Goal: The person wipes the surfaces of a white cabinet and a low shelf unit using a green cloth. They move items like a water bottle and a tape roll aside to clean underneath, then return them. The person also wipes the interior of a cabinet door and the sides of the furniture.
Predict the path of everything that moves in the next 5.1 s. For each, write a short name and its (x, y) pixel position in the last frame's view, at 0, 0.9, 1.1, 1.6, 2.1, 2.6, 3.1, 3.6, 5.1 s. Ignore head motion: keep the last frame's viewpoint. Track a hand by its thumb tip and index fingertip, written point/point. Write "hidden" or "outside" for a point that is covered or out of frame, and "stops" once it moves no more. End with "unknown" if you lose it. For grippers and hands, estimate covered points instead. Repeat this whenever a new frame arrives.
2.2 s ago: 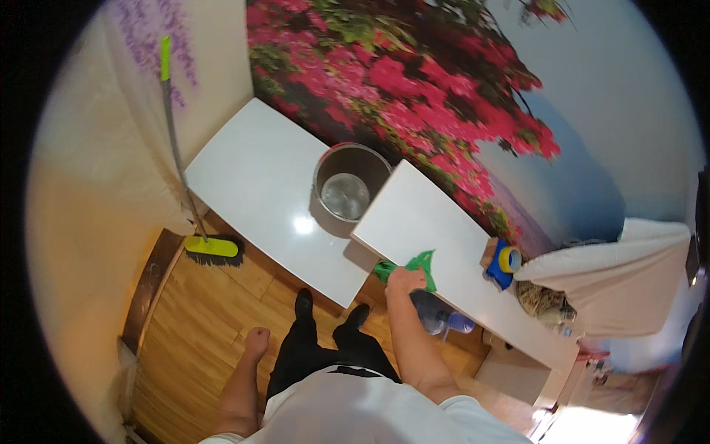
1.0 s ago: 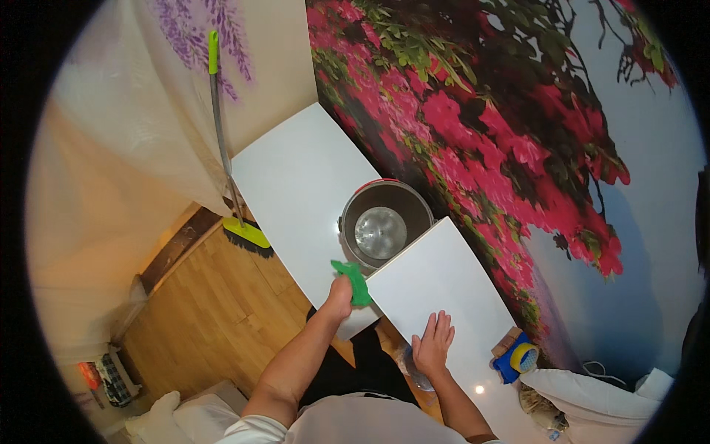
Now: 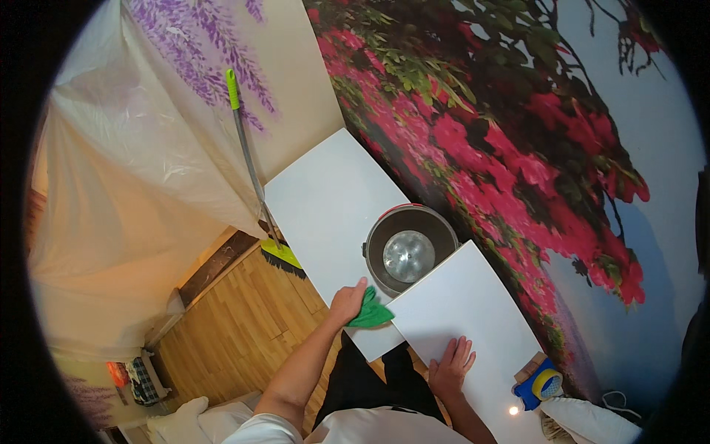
green cloth: (372, 312) (389, 294) (367, 292) (298, 362) (293, 376) (279, 380) (267, 393) (278, 412) (301, 409)
gray bucket: (410, 250) (390, 239) (357, 234) (271, 314) (269, 333) (265, 345) (255, 365) (275, 384) (371, 275)
left hand: (372, 285)/(365, 298) (378, 273)/(380, 283) (354, 273)/(360, 284) (283, 344)/(292, 346) (279, 360)/(287, 362) (268, 362)/(275, 364) (256, 376)/(263, 378) (273, 396)/(275, 403) (298, 406)/(299, 405)
right hand: (434, 363)/(457, 341) (448, 362)/(466, 338) (449, 360)/(467, 337) (456, 354)/(472, 332) (394, 385)/(400, 378) (399, 418)/(398, 418) outside (309, 419)/(312, 416) (387, 292)/(381, 291)

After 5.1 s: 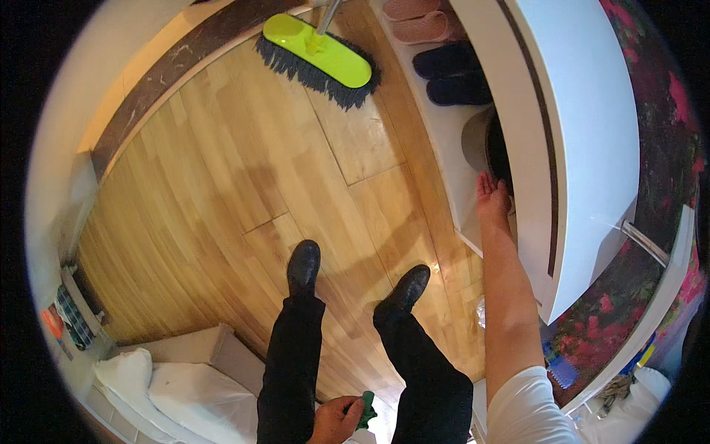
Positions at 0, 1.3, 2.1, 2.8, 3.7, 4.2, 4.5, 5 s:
green cloth: (365, 410) outside (657, 356) hidden (627, 244) (582, 239) (610, 183) (589, 173)
left hand: (356, 402)/(355, 399) outside/(428, 442) (659, 306)/(656, 289) unknown
right hand: (500, 178)/(489, 172) outside unknown

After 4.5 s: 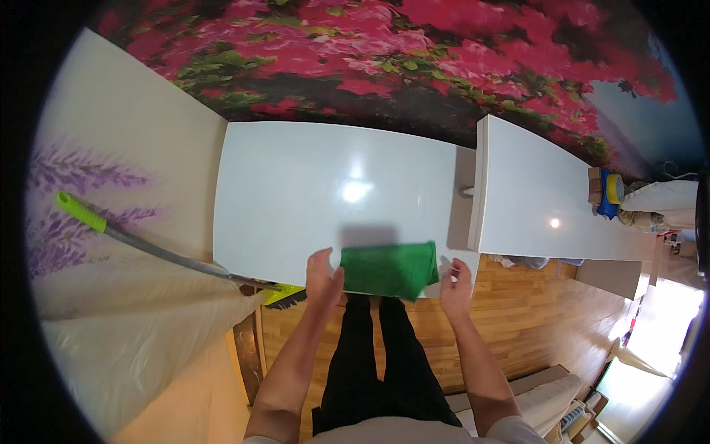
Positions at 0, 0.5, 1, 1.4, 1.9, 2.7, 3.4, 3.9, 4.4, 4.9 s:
green cloth: (388, 270) (395, 241) (444, 160) (341, 181) (459, 240) (477, 188) (361, 264) (438, 263) (347, 259) (303, 191)
left hand: (339, 269)/(329, 249) (318, 246)/(302, 228) (323, 249)/(306, 231) (325, 249)/(306, 232) (321, 248)/(304, 231) (318, 246)/(302, 227) (323, 243)/(307, 224) (283, 242)/(264, 225) (270, 244)/(254, 230) (272, 244)/(256, 231)
right hand: (443, 274)/(451, 261) (382, 243)/(397, 220) (442, 148)/(462, 145) (318, 201)/(322, 173) (455, 244)/(472, 225) (502, 214)/(514, 202) (338, 287)/(343, 262) (424, 261)/(449, 247) (338, 275)/(341, 249) (286, 224)/(285, 197)

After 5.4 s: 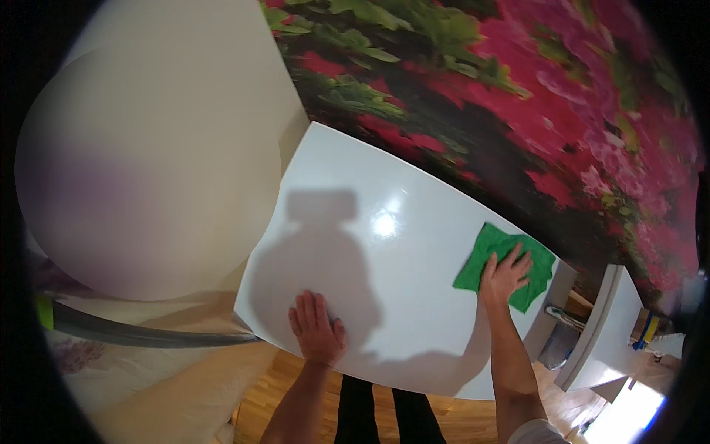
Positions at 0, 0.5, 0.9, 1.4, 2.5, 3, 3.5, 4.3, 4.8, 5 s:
green cloth: (505, 264) (329, 177) (339, 250) (298, 229) (283, 296) (451, 365) (350, 304) (474, 375) (471, 371) (509, 378)
lime green broom with gray handle: (144, 335) (144, 335) (144, 335) (144, 335) (180, 363) (185, 314) (208, 327) (351, 426) stops
left hand: (337, 322)/(316, 297) (344, 324)/(323, 299) (345, 324)/(324, 298) (352, 322)/(336, 298) (233, 342)/(235, 340) (260, 329)/(247, 316) (260, 342)/(238, 325) (373, 381)/(371, 368) (408, 375)/(406, 359) (472, 376)/(477, 361)
right hand: (491, 256)/(519, 245) (294, 183)/(314, 146) (329, 271)/(331, 232) (261, 257)/(271, 220) (273, 342)/(254, 322) (423, 390)/(431, 371) (324, 324)/(328, 293) (445, 381)/(469, 367) (452, 381)/(474, 362) (493, 382)/(515, 372)

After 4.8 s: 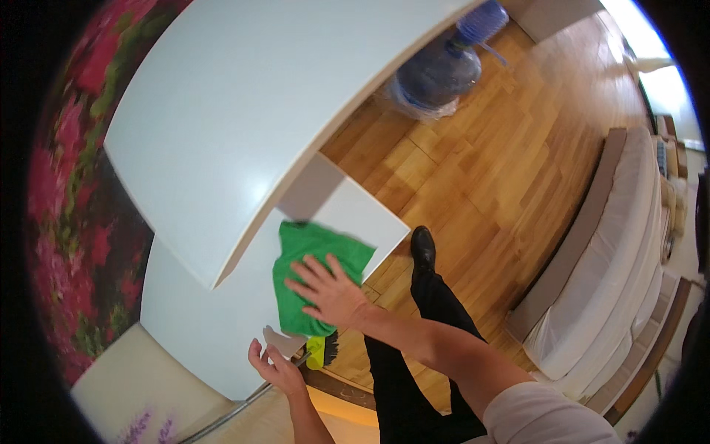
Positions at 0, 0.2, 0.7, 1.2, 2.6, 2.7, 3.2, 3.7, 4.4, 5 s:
green cloth: (316, 275) (366, 219) (374, 228) (354, 222) (270, 117) (292, 138) (339, 192) (263, 130) (352, 180) (420, 224)
left hand: (268, 349)/(255, 341) (292, 298)/(276, 284) (339, 211)/(315, 184) (352, 212)/(327, 183) (351, 204)/(326, 178) (347, 206)/(324, 181) (343, 209)/(318, 183) (348, 217)/(321, 188) (346, 208)/(322, 182) (329, 216)/(315, 208)
right hand: (306, 308)/(291, 278) (339, 258)/(343, 218) (383, 236)/(381, 218) (342, 215)/(343, 207) (283, 100)/(278, 96) (298, 119)/(292, 115) (328, 183)/(314, 180) (249, 124)/(242, 115) (347, 180)/(341, 176) (403, 224)/(383, 211)

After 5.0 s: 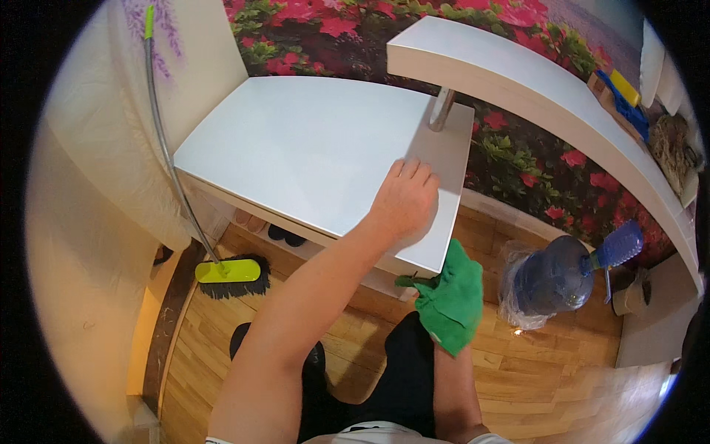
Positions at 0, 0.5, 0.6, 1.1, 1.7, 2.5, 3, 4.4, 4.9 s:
green cloth: (450, 296) (339, 309) (334, 312) (314, 289) (399, 271) (420, 292) (400, 295) (365, 252) (273, 202)
left hand: (427, 197)/(433, 179) (337, 292)/(358, 277) (327, 288)/(344, 275) (302, 248)/(312, 254) (396, 265)/(416, 272) (437, 293)/(432, 280) (415, 292)/(408, 286) (397, 259)/(389, 254) (261, 194)/(270, 189)
right hand: (448, 272)/(449, 252) (341, 326)/(335, 291) (353, 315)/(350, 281) (429, 205)/(435, 181) (417, 207)/(427, 182) (423, 209)/(431, 180) (418, 207)/(425, 179) (438, 206)/(441, 179) (439, 213)/(442, 184)

